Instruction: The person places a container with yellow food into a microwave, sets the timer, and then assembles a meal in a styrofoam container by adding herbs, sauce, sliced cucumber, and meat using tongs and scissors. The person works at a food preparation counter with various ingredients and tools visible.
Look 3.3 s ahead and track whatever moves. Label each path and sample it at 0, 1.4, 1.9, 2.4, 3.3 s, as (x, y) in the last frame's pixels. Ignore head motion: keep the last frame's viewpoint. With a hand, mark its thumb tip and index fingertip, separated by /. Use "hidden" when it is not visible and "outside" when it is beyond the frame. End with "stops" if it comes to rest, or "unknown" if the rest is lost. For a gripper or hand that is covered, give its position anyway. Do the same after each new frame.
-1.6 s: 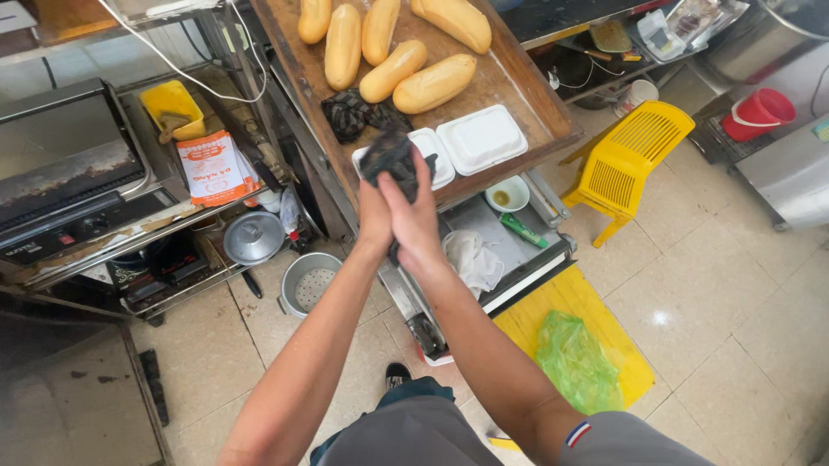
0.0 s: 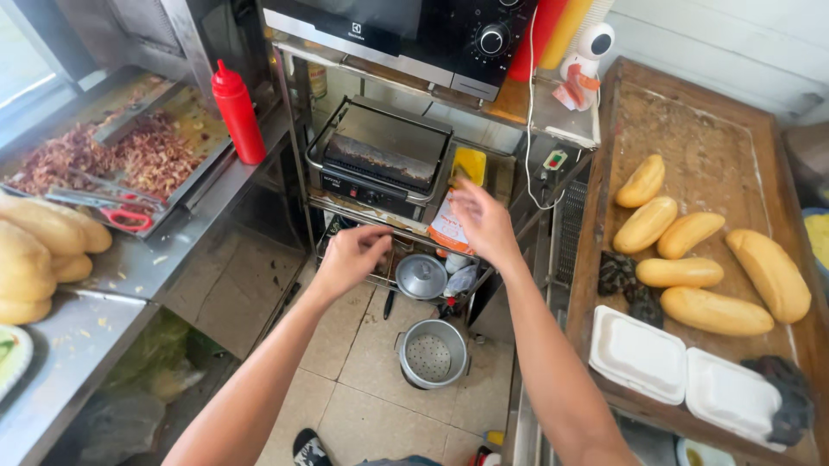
right hand: (455, 203)/(463, 177) (449, 107)/(485, 96) (232, 239)/(232, 237) (50, 242)/(52, 242) outside

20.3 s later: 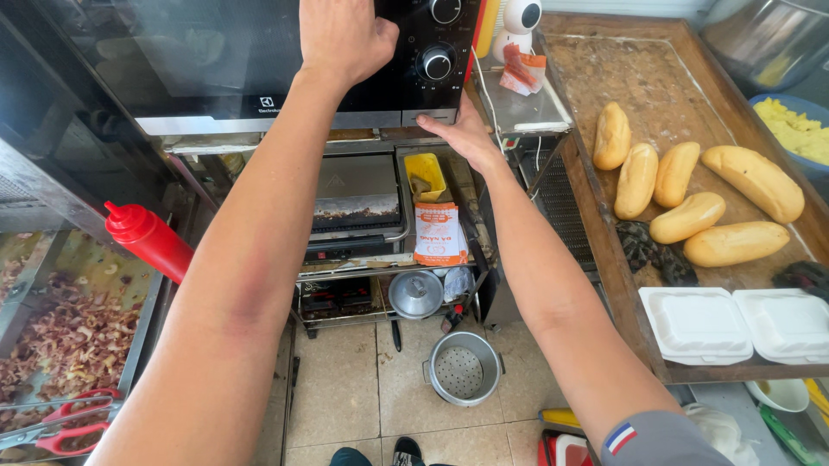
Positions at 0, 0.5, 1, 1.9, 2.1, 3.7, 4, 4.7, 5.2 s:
black microwave door: (240, 62) (240, 62) (240, 62) (240, 62) (240, 62) (240, 62) (240, 62) (223, 100) (55, 203)
right hand: (417, 121)/(444, 82) (418, 121)/(442, 83) (418, 121)/(443, 82) (419, 119)/(443, 80) (418, 118)/(446, 79) (422, 122)/(451, 81) (425, 125)/(449, 88) (429, 135)/(457, 95) (327, 99)/(330, 88)

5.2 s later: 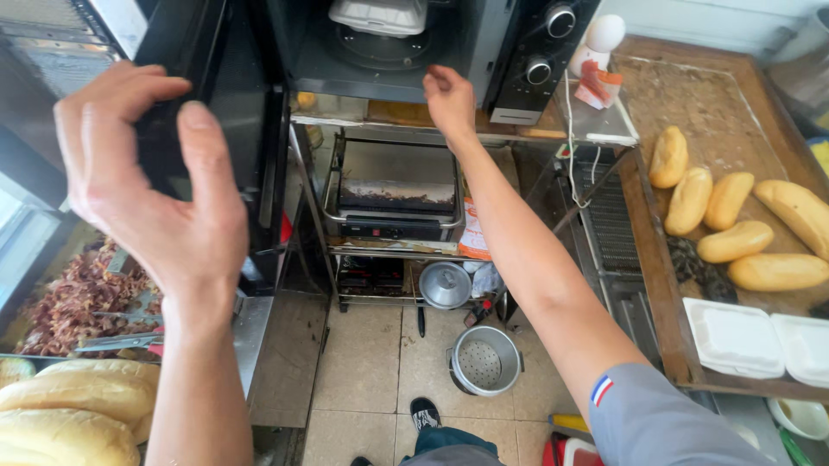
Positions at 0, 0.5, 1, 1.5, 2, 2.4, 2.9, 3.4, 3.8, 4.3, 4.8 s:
white foam container of yellow sticky rice: (380, 13) (383, 21) (394, 91) outside outside outside outside hidden hidden hidden hidden
black microwave door: (220, 136) (171, 161) (171, 161) (171, 161) hidden hidden hidden hidden hidden hidden hidden
left hand: (189, 128)/(178, 104) (365, 151)/(348, 122) (354, 201)/(358, 183) outside outside unknown
right hand: (428, 79)/(430, 70) (415, 9)/(425, 36) (437, 102)/(431, 70) outside outside outside outside outside outside outside outside

